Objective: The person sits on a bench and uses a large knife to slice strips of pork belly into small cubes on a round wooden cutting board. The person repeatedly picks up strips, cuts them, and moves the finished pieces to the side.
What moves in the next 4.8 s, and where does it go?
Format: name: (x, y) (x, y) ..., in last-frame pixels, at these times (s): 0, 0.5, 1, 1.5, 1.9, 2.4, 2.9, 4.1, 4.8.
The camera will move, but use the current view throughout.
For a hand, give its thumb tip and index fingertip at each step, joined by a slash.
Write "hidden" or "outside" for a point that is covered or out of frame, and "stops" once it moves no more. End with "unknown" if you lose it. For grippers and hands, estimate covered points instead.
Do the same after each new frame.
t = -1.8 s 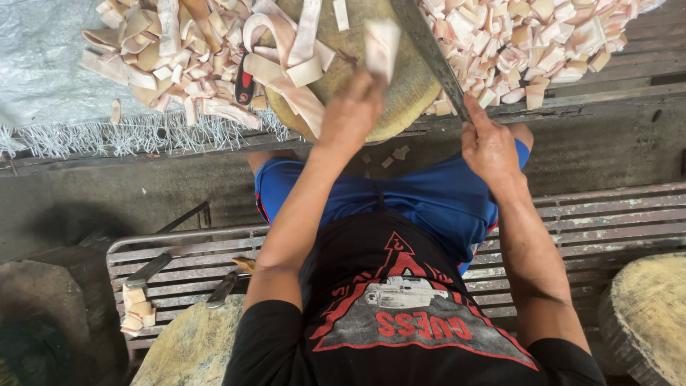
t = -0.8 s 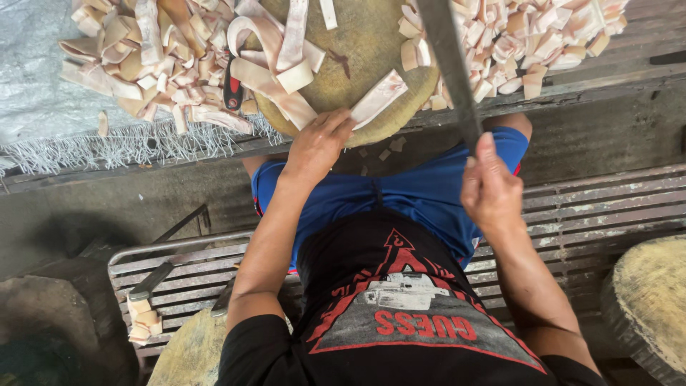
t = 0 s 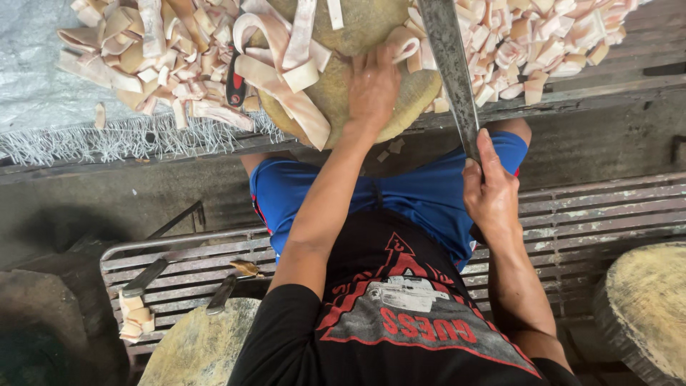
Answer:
large long-bladed knife: (454, 75) (431, 82) (423, 90) (477, 87) (460, 83) (463, 86) (444, 89) (430, 59) (454, 68)
pork strip with reddish tip: (399, 48) (373, 104) (387, 108) (380, 106) (382, 107) (382, 106) (385, 105) hidden hidden
straight pale pork strip: (301, 32) (301, 32) (301, 32) (301, 32) (301, 32) (301, 32) (301, 32) (307, 24) (391, 103)
left hand: (397, 69)/(392, 47) (354, 136)/(359, 125) (367, 124)/(380, 92) (351, 132)/(351, 124) (346, 139)/(357, 125) (364, 130)/(367, 119) (369, 129)/(367, 122) (304, 60)/(286, 40) (368, 112)/(370, 99)
right hand: (474, 162)/(487, 131) (460, 169)/(466, 139) (453, 173)/(459, 141) (478, 173)/(496, 152) (479, 177)/(489, 149) (477, 177)/(491, 152) (457, 178)/(467, 157) (471, 131)/(469, 101) (476, 140)/(485, 105)

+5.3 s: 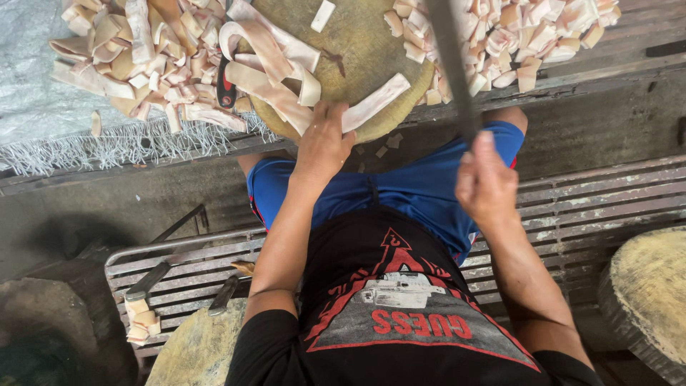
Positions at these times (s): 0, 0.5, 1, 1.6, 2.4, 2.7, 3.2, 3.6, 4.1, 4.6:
large long-bladed knife: (454, 70) (403, 83) (396, 86) (440, 73) (379, 95) (387, 102) (393, 127) (435, 27) (444, 48) (405, 81)
long curled pork strip: (263, 43) (263, 43) (263, 43) (263, 43) (263, 43) (248, 34) (219, 19) (300, 56) (385, 95) (354, 115)
left hand: (351, 134)/(344, 106) (360, 129)/(355, 109) (363, 128)/(359, 110) (368, 124)/(358, 108) (304, 84)/(274, 59) (289, 54)/(251, 31) (217, 21)/(212, 4) unknown
right hand: (469, 158)/(477, 126) (445, 165)/(445, 132) (445, 174)/(441, 138) (459, 167)/(467, 135) (433, 179)/(430, 145) (444, 182)/(440, 151) (457, 192)/(448, 162) (476, 87)/(471, 52) (471, 106)/(474, 71) (466, 160)/(457, 130)

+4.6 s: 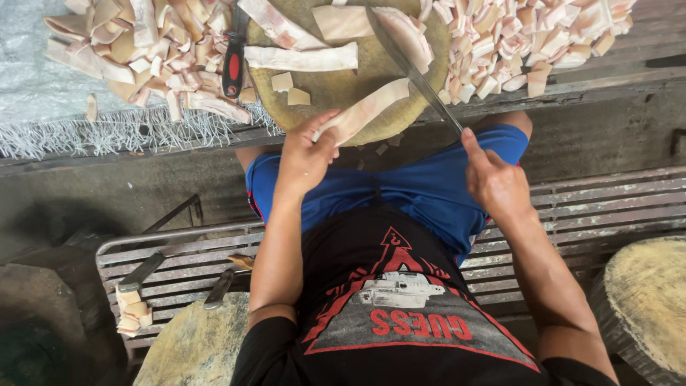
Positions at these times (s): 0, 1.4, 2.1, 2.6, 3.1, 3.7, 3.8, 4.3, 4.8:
large long-bladed knife: (416, 77) (440, 76) (439, 76) (417, 88) (417, 87) (439, 75) (471, 79) (472, 83) (425, 85)
long curled pork strip: (364, 109) (382, 113) (382, 109) (386, 105) (391, 98) (398, 93) (402, 88) (405, 83) (395, 93)
left hand: (334, 130)/(340, 113) (336, 147)/(345, 132) (343, 139)/(350, 126) (346, 137)/(357, 122) (357, 126)/(369, 112) (374, 111)/(384, 101) (375, 108)/(385, 100) (380, 104)/(387, 99) (338, 78)/(337, 51)
right hand: (473, 159)/(467, 128) (476, 166)/(481, 134) (470, 173)/(481, 145) (463, 183)/(463, 151) (460, 182)/(463, 150) (473, 175)/(481, 143) (479, 176)/(497, 145) (481, 181)/(497, 153) (464, 188)/(468, 157)

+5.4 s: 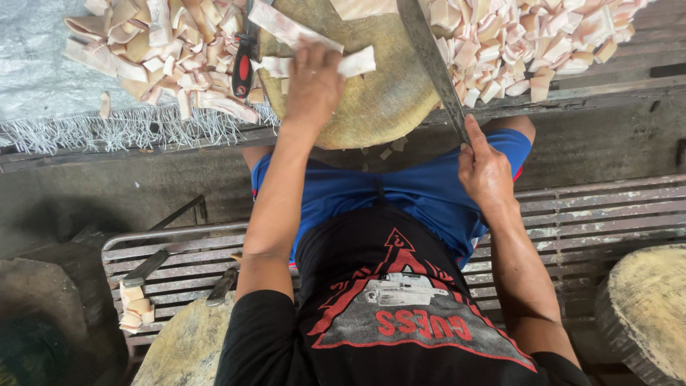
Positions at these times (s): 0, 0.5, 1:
large long-bladed knife: (436, 70) (469, 78) (434, 80)
flat white pork strip: (318, 65) (380, 99) (385, 101)
left hand: (345, 81)/(340, 60) (400, 96)/(393, 83) (371, 129)/(364, 104)
right hand: (467, 150)/(471, 116) (484, 155)/(499, 124) (473, 176)/(477, 144)

